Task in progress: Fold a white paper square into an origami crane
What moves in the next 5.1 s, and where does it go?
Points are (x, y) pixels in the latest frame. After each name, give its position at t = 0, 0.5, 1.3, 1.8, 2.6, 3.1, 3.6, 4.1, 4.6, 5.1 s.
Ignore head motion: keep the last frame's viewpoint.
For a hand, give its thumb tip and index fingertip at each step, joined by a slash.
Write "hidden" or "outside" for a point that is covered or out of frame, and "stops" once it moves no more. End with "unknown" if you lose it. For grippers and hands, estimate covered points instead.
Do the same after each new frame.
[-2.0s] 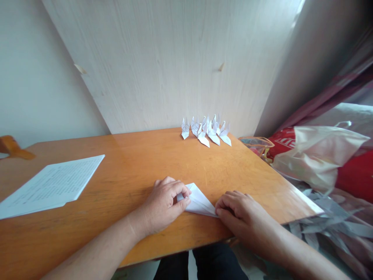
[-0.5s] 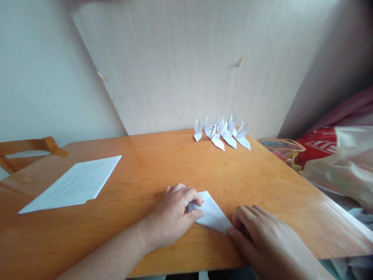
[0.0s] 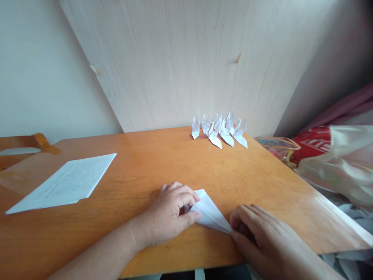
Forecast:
left hand: (199, 215)/(193, 215) (199, 214)/(197, 212) (199, 210)/(200, 211) (199, 210)/(199, 212) (197, 215)/(195, 203) (198, 216)/(189, 214) (198, 211)/(189, 217) (195, 212)/(190, 212) (196, 211)/(203, 207) (195, 211)/(202, 209)
right hand: (240, 234)/(238, 237) (237, 224)/(238, 230) (244, 230)/(240, 232) (234, 230)/(239, 230) (235, 232)/(237, 233) (235, 229)/(240, 233) (236, 229)/(240, 233) (236, 229)/(240, 234) (233, 229)/(240, 235) (232, 228)/(238, 233)

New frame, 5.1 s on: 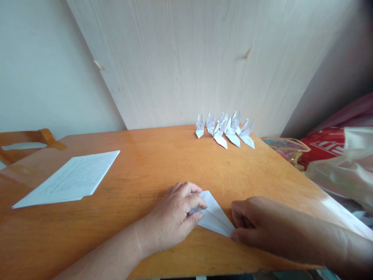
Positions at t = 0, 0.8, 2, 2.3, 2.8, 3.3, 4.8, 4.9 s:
left hand: (200, 214)/(208, 211) (201, 215)/(207, 213) (200, 215)/(206, 213) (221, 225)/(207, 212) (211, 223)/(205, 209) (197, 219)/(203, 208) (191, 219)/(202, 218) (192, 221)/(203, 218)
right hand: (240, 234)/(246, 239) (239, 230)/(222, 216) outside/(225, 231) outside/(224, 229) outside/(227, 233) outside/(225, 233) outside/(225, 233) outside/(225, 230)

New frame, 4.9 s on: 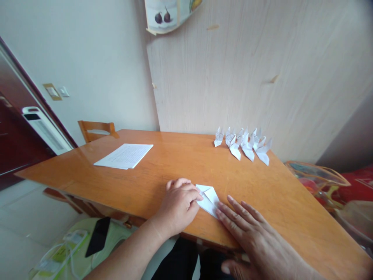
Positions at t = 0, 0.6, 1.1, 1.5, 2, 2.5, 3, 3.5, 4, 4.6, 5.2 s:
white folded origami paper: (208, 200) (211, 201) (215, 228) (195, 229) (180, 278) outside outside outside outside outside outside
left hand: (195, 201)/(204, 203) (216, 231)/(218, 205) (213, 245)/(218, 233) (185, 222)/(194, 232) (176, 259)/(185, 260) (166, 270)/(175, 269) (145, 265)/(161, 278) (146, 277)/outside outside outside outside
right hand: (228, 264)/(218, 213) (230, 253)/(218, 216) (249, 270)/(236, 232) (219, 261)/(224, 218) outside outside outside outside outside outside outside

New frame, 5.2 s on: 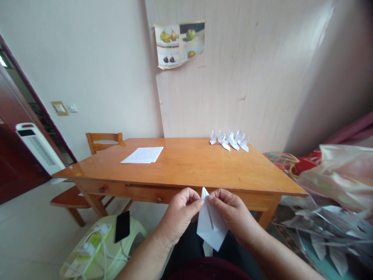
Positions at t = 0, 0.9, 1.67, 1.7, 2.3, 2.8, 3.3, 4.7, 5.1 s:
white folded origami paper: (210, 222) (209, 209) (204, 215) (204, 215) (204, 214) (205, 212) (200, 215) (200, 230) (199, 234)
left hand: (204, 200)/(199, 204) (210, 219)/(208, 187) (199, 201)/(206, 197) (199, 201)/(206, 198) (200, 205)/(206, 201) (203, 209)/(207, 204) (204, 198)/(204, 203) (206, 200)/(202, 205) (205, 202)/(202, 207)
right hand: (209, 196)/(212, 204) (213, 192)/(213, 199) (212, 192)/(215, 200) (212, 192)/(215, 200) (210, 194)/(213, 201) (212, 196)/(213, 203) (208, 200)/(210, 205) (207, 204)/(207, 213) (206, 207)/(206, 217)

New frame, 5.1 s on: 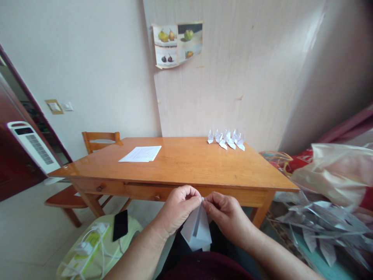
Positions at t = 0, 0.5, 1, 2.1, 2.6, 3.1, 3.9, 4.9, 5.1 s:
white folded origami paper: (197, 228) (197, 231) (198, 225) (206, 207) (206, 189) (210, 187) (206, 167) (204, 174) (204, 174)
left hand: (202, 198)/(199, 203) (201, 200)/(200, 203) (200, 200)/(201, 201) (192, 189)/(190, 189) (187, 188)/(186, 189) (196, 191)/(195, 191) (205, 167)/(205, 163) (200, 179)/(204, 175) (201, 180)/(204, 177)
right hand: (204, 202)/(204, 212) (203, 205)/(204, 214) (206, 197)/(206, 207) (209, 192)/(208, 191) (207, 196)/(201, 196) (212, 186)/(210, 188) (212, 165)/(213, 169) (214, 181)/(209, 178) (211, 184)/(207, 180)

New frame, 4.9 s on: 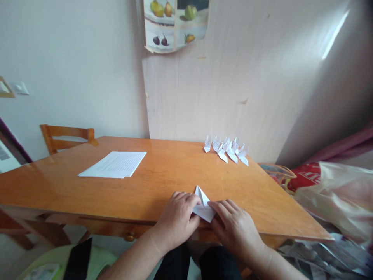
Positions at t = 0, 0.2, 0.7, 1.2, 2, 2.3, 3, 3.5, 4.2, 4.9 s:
left hand: (195, 216)/(201, 210) (198, 218)/(202, 214) (200, 222)/(198, 222) (198, 222)/(196, 220) (198, 211)/(195, 214) (197, 210)/(197, 208) (195, 208)/(201, 208) (201, 208)/(202, 213) (201, 210)/(203, 208) (203, 210)/(202, 208)
right hand: (216, 218)/(209, 212) (212, 224)/(206, 217) (212, 225)/(210, 226) (212, 223)/(211, 227) (210, 209)/(211, 214) (210, 208)/(211, 212) (211, 207)/(213, 212) (211, 207)/(214, 210) (217, 206)/(218, 210) (217, 228)/(210, 227)

